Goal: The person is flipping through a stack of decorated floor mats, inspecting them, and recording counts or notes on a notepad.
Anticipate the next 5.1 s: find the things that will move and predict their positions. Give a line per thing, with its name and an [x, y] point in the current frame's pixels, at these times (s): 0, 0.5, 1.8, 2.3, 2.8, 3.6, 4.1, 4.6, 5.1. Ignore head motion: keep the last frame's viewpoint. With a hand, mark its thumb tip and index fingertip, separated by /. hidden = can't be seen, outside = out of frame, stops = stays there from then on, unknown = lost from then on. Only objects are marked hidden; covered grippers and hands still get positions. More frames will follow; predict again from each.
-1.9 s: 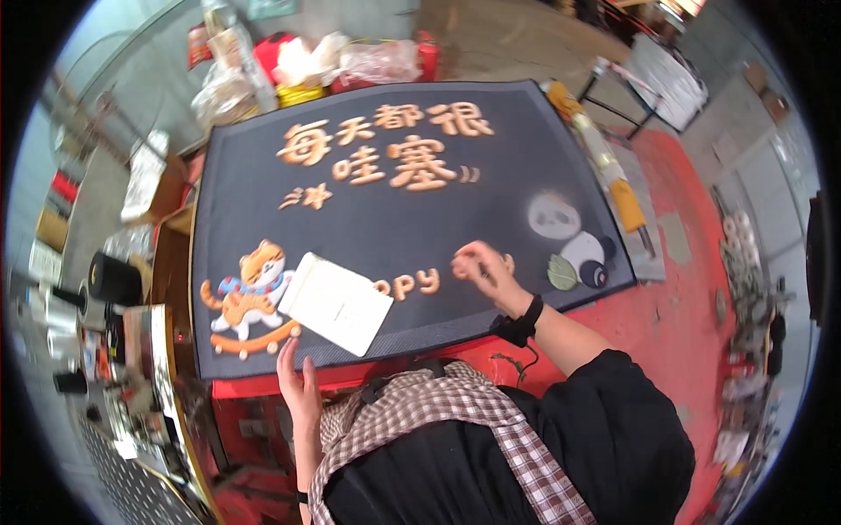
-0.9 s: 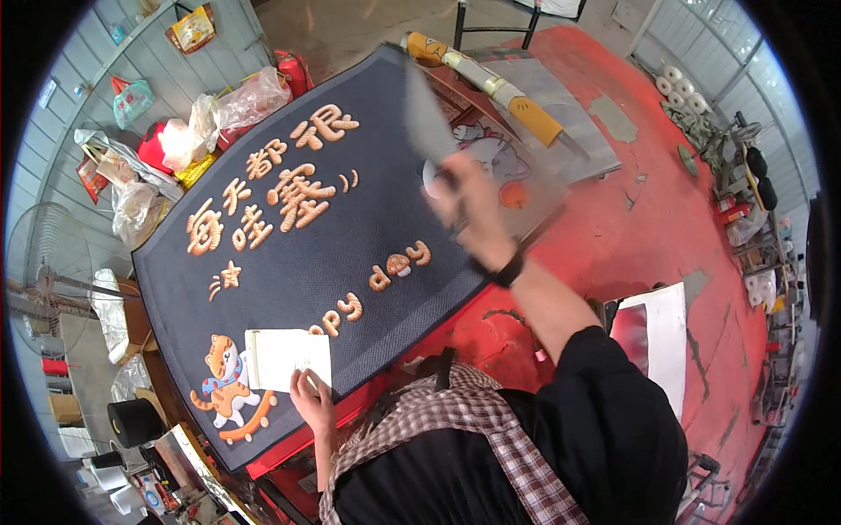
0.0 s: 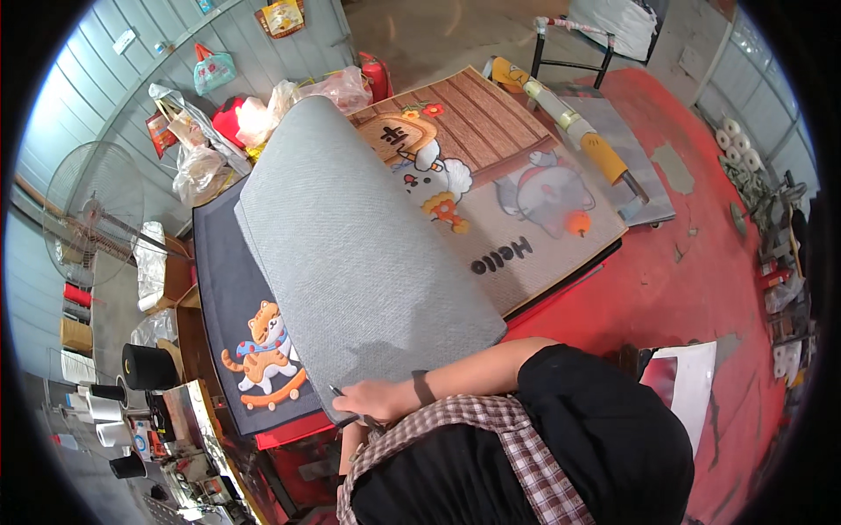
dark grey Happy day mat: [352, 262] [353, 262] [354, 262] [348, 267] [355, 263] [372, 275] stops
brown Hello cat mat: [470, 188] [470, 188] [470, 188] [470, 188] [470, 188] [470, 188] [477, 201] [512, 211] [514, 191]
black pen: [357, 408] [359, 407] [362, 409] [361, 413] [363, 414] [546, 283] [602, 230] [614, 217] [629, 199]
left hand: [364, 389]/[358, 376] [368, 400]/[373, 391] [361, 409]/[368, 403] [358, 411]/[365, 405] [371, 396]/[371, 387] [381, 397]/[371, 384] [415, 447]/[391, 435] [537, 400]/[527, 381] [570, 265]/[563, 243]
right hand: [358, 420]/[346, 407] [358, 415]/[349, 405] [362, 417]/[349, 405] [360, 420]/[348, 410] [365, 429]/[355, 410] [601, 244]/[611, 232] [603, 236]/[610, 230] [606, 209]/[610, 202] [617, 203]/[614, 201]

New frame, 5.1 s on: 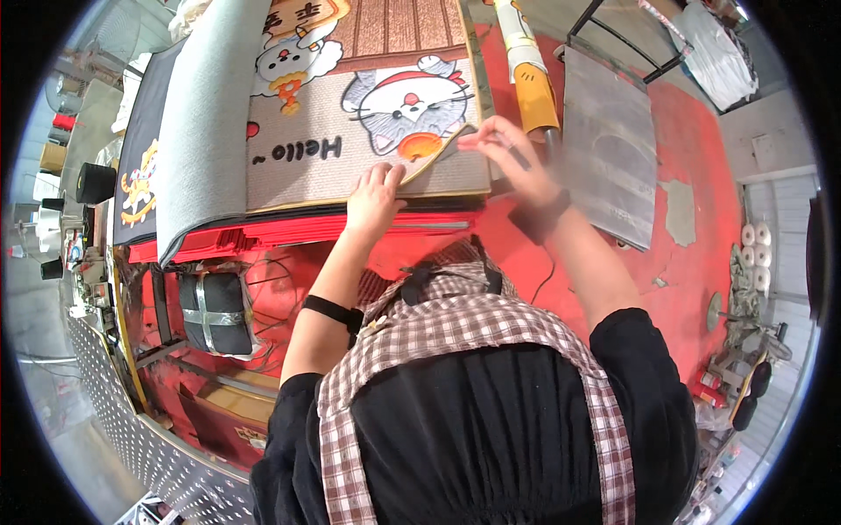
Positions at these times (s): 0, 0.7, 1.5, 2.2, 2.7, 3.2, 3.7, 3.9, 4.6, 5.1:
dark grey Happy day mat: [204, 125] [204, 125] [204, 125] [204, 125] [204, 125] [204, 125] [204, 125] [204, 125] [243, 104] [230, 121]
black pen: [510, 151] [504, 167] [527, 147] [514, 143] [505, 141] [514, 146] [509, 142] [555, 154] [561, 220] [195, 171]
left hand: [403, 196]/[400, 165] [383, 176]/[384, 156] [402, 178]/[402, 149] [402, 184]/[405, 147] [425, 198]/[419, 157] [408, 177]/[417, 146] [409, 176]/[407, 141] [364, 187]/[341, 175] [326, 223]/[346, 196] [198, 241]/[196, 230]
right hand: [482, 145]/[481, 141] [487, 156]/[484, 156] [501, 146]/[501, 141] [476, 175]/[472, 164] [484, 155]/[479, 142] [494, 158]/[490, 145] [496, 150]/[498, 137] [546, 145]/[550, 139] [551, 110]/[556, 46] [189, 169]/[189, 172]

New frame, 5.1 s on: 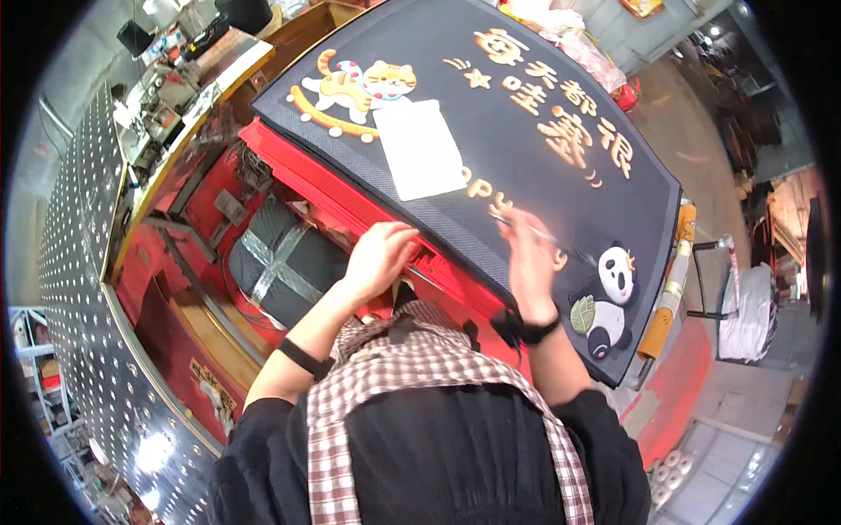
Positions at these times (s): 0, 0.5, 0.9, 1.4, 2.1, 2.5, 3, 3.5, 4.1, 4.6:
black pen: [526, 228] [474, 191] [467, 187] [466, 187] [470, 189] [475, 189] [475, 189] [477, 188] [486, 184] [476, 193]
left hand: [412, 248]/[415, 233] [418, 218]/[416, 194] [415, 217]/[417, 197] unknown
right hand: [523, 221]/[507, 211] [445, 187]/[446, 182] [444, 184]/[445, 181] [443, 184]/[444, 181] [445, 186]/[446, 182] [447, 187]/[448, 183] [449, 186]/[451, 183] [450, 183]/[452, 182] [454, 181]/[457, 181] [463, 171]/[458, 163]

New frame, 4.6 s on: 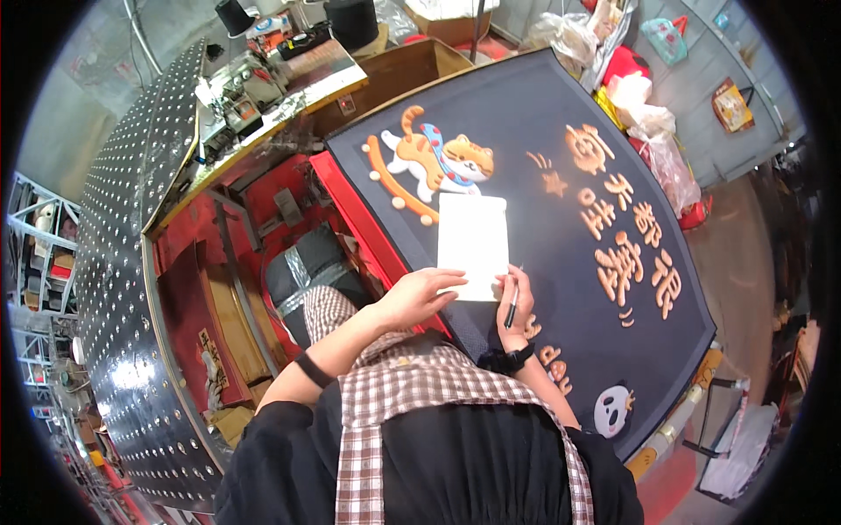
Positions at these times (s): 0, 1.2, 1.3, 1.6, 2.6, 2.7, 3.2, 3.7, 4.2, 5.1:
dark grey Happy day mat: [552, 256] [552, 256] [552, 256] [552, 256] [552, 256] [552, 256] [552, 256] [552, 256] [552, 256] [609, 347]
white notepad: [473, 245] [473, 245] [473, 245] [473, 245] [461, 248] [459, 250] [394, 376] [500, 508] outside outside
black pen: [513, 302] [519, 296] [519, 295] [523, 291] [493, 214] [493, 218] [455, 412] outside outside outside
left hand: [454, 299]/[463, 281] outside outside outside [349, 309]/[354, 325] [346, 318]/[351, 328] [370, 355]/[363, 325] [498, 461]/[524, 435] [586, 470]/[613, 456] [609, 447]/[622, 438]
right hand: [507, 277]/[507, 267] [511, 271]/[509, 263] [511, 270]/[509, 263] [516, 268]/[513, 262] [490, 214]/[496, 200] [484, 215]/[495, 204] [420, 389]/[441, 380] outside/[527, 516] outside outside

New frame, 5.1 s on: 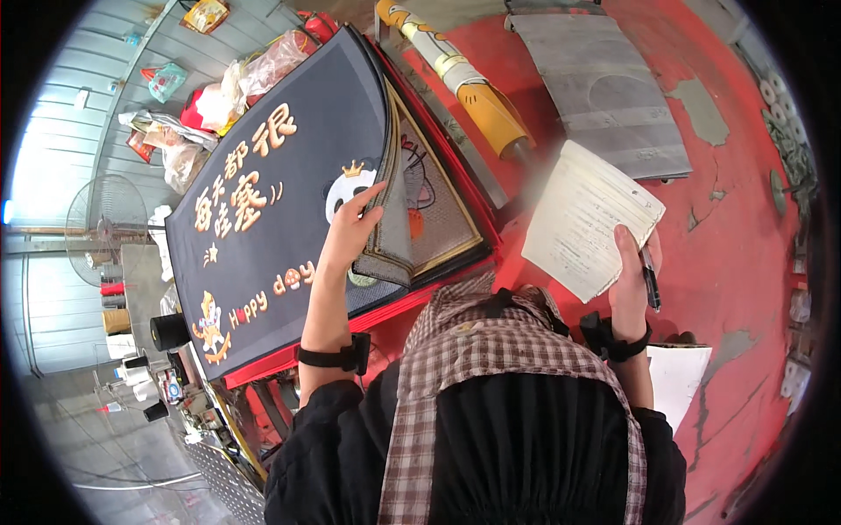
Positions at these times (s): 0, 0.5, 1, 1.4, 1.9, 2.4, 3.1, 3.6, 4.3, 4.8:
dark grey Happy day mat: [282, 223] [301, 209] [231, 278] [241, 263] [234, 278] stops
white notepad: [591, 220] [598, 229] [509, 185] [447, 186] [509, 163] [531, 145] [532, 159] [527, 176] [528, 188] [524, 191]
black pen: [649, 280] [655, 276] [587, 206] [529, 197] [592, 163] [611, 135] [608, 146] [602, 160] [605, 171] [600, 172]
left hand: [379, 210]/[381, 184] [280, 255]/[288, 240] [244, 407]/[240, 397] [251, 327]/[237, 325] [292, 285]/[286, 269] unknown
right hand: [625, 227]/[625, 204] [630, 231]/[628, 211] [537, 174]/[538, 149] [473, 168]/[475, 141] [540, 141]/[532, 118] [559, 121]/[543, 101] [557, 133]/[546, 113] [551, 152]/[538, 128] [552, 165]/[536, 145] [546, 167]/[529, 145]

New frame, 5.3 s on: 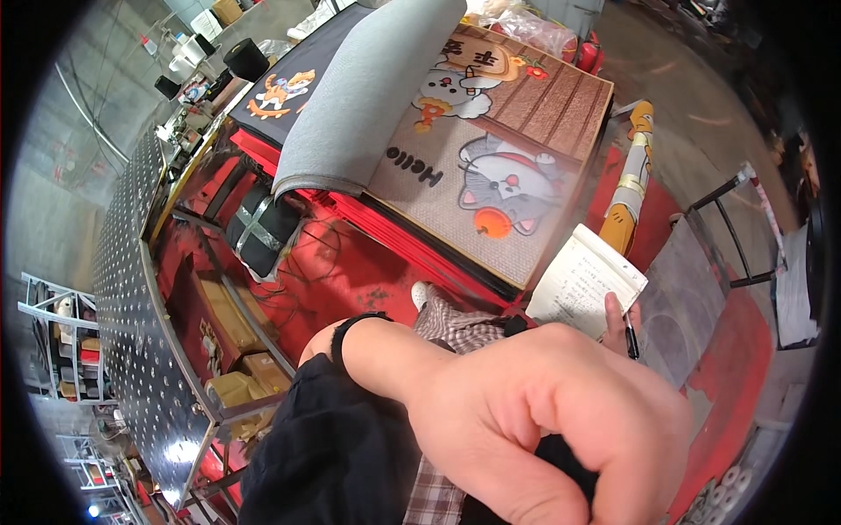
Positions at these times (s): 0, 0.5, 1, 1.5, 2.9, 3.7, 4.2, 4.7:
white notepad: [586, 285] [583, 287] [585, 288] [587, 287] [574, 295] [580, 339] [655, 369] [703, 387]
black pen: [629, 335] [630, 329] [629, 330] [629, 330] [618, 332] [606, 397] hidden hidden
left hand: outside/[553, 512] outside outside outside/[549, 524] outside/[483, 524] [360, 333]/[455, 427] [732, 377]/[744, 396] [796, 339]/[792, 352]
right hand: [613, 296]/[617, 276] [611, 291]/[613, 273] [609, 294]/[612, 277] [609, 292]/[612, 275] [599, 298]/[602, 281] [602, 350]/[611, 336] [654, 400]/[662, 389] [718, 399]/[721, 388]

